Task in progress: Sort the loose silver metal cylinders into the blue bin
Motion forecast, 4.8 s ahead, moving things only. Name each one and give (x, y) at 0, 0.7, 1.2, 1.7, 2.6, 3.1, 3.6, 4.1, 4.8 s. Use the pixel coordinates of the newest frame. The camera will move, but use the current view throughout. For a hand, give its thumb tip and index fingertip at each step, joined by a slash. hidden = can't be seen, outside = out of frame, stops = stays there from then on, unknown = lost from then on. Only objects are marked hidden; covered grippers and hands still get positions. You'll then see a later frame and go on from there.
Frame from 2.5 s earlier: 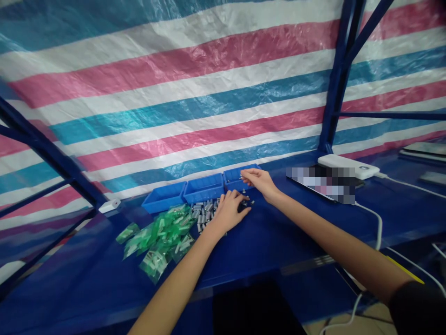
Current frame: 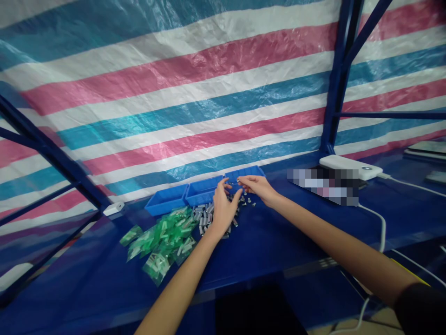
small silver metal cylinder: hidden hidden hidden (237, 186) (231, 186) (242, 178) hidden hidden hidden
left hand: (241, 191)/(231, 179) (254, 211)/(255, 204) (249, 208)/(252, 209) (239, 194)/(238, 186) (231, 187)/(230, 181) (246, 201)/(243, 201) (245, 204)/(244, 205) (236, 191)/(235, 192) (233, 186)/(233, 186)
right hand: (239, 179)/(237, 181) (244, 178)/(240, 175) (243, 182)/(238, 179) (238, 183)/(234, 187) (233, 188)/(232, 190) (243, 176)/(243, 179) (237, 184)/(235, 179) (235, 187)/(233, 188) (238, 181)/(234, 183)

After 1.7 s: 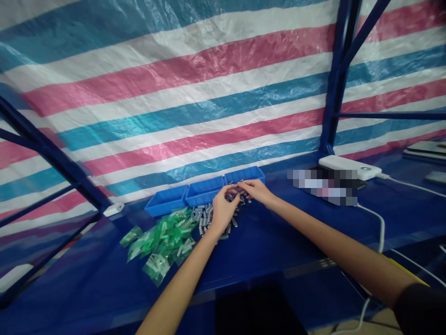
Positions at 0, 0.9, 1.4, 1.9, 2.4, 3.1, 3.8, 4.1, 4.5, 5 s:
small silver metal cylinder: (237, 187) (231, 186) (242, 179) hidden hidden hidden hidden hidden hidden hidden
left hand: (239, 195)/(238, 187) (231, 187)/(230, 182) (246, 201)/(243, 201) (245, 205)/(243, 206) (236, 192)/(235, 193) (233, 187)/(233, 187) (227, 188)/(231, 187) (228, 192)/(232, 190) (229, 193)/(233, 191) (230, 188)/(232, 199)
right hand: (237, 184)/(234, 187) (233, 189)/(232, 191) (242, 177)/(243, 180) (237, 184)/(235, 179) (234, 188)/(233, 189) (238, 182)/(234, 184) (244, 201)/(247, 198) (250, 205)/(247, 203) (240, 201)/(239, 202) (232, 191)/(231, 191)

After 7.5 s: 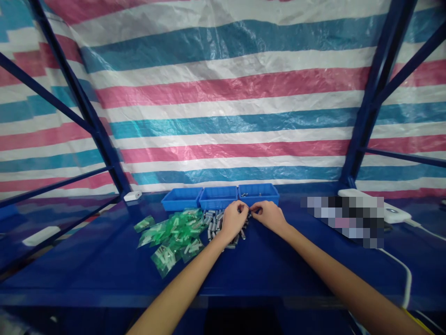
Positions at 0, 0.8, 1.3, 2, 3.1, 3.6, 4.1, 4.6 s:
small silver metal cylinder: (250, 211) (245, 199) (246, 201) (253, 196) hidden hidden hidden hidden
small silver metal cylinder: hidden hidden hidden hidden (254, 210) (244, 198) stops
left hand: (244, 208)/(248, 210) (244, 200)/(248, 209) (246, 202)/(244, 210) (245, 202)/(249, 210) (246, 205)/(247, 209) (241, 198)/(243, 210) stops
right hand: (255, 214)/(249, 212) (249, 201)/(245, 199) (247, 206)/(244, 199) (253, 198)/(252, 196) (258, 214)/(252, 212) (248, 201)/(246, 196) (245, 204)/(245, 196) (244, 204)/(245, 196)

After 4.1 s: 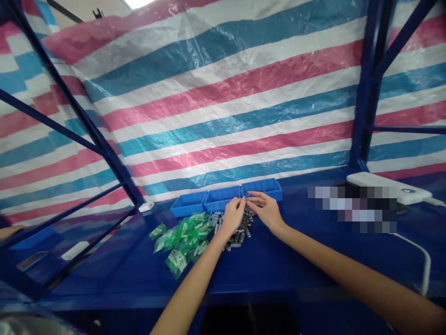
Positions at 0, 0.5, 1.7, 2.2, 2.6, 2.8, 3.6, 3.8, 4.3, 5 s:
left hand: (245, 198)/(245, 210) (244, 198)/(244, 209) (244, 197)/(246, 208) (240, 197)/(246, 208) (238, 197)/(244, 206) (239, 197)/(245, 207) (241, 198)/(247, 208) (240, 201)/(241, 196) (240, 204)/(238, 199) (241, 199)/(242, 196)
right hand: (247, 202)/(247, 194) (246, 203)/(247, 195) (247, 203)/(246, 197) (250, 199)/(248, 197) (251, 204)/(249, 199) (249, 225)/(247, 209) (252, 220)/(250, 215) (252, 220)/(251, 218) (258, 216)/(259, 211) (257, 209)/(252, 204)

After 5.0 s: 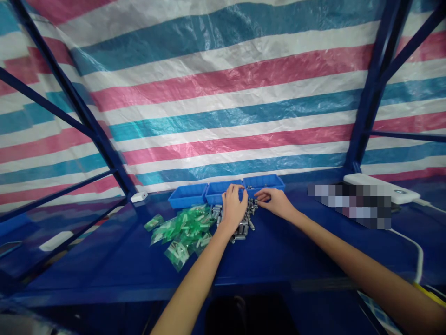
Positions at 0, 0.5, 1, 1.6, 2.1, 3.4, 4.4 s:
left hand: (245, 192)/(245, 190) (251, 193)/(251, 202) (249, 190)/(252, 201) (251, 190)/(254, 197) stops
right hand: (259, 203)/(255, 198) (252, 198)/(251, 189) (252, 196)/(252, 186) (252, 196)/(252, 186) (252, 195)/(253, 190) stops

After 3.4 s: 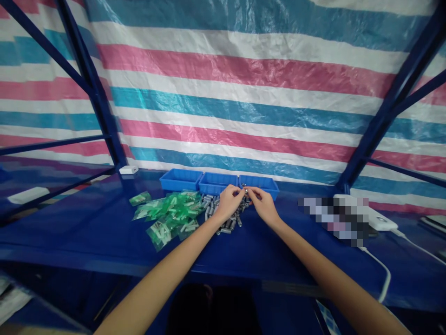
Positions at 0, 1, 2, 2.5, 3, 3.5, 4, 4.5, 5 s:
small silver metal cylinder: (246, 189) (244, 188) (242, 188) (248, 189) (246, 187) (245, 188) (256, 187) hidden hidden
right hand: (248, 191)/(243, 189) (247, 190)/(245, 191) (244, 224)/(238, 214) (249, 190)/(251, 182) (248, 190)/(250, 183) (248, 192)/(245, 189) (258, 185)/(253, 188) (247, 203)/(246, 197) (246, 209)/(244, 204)

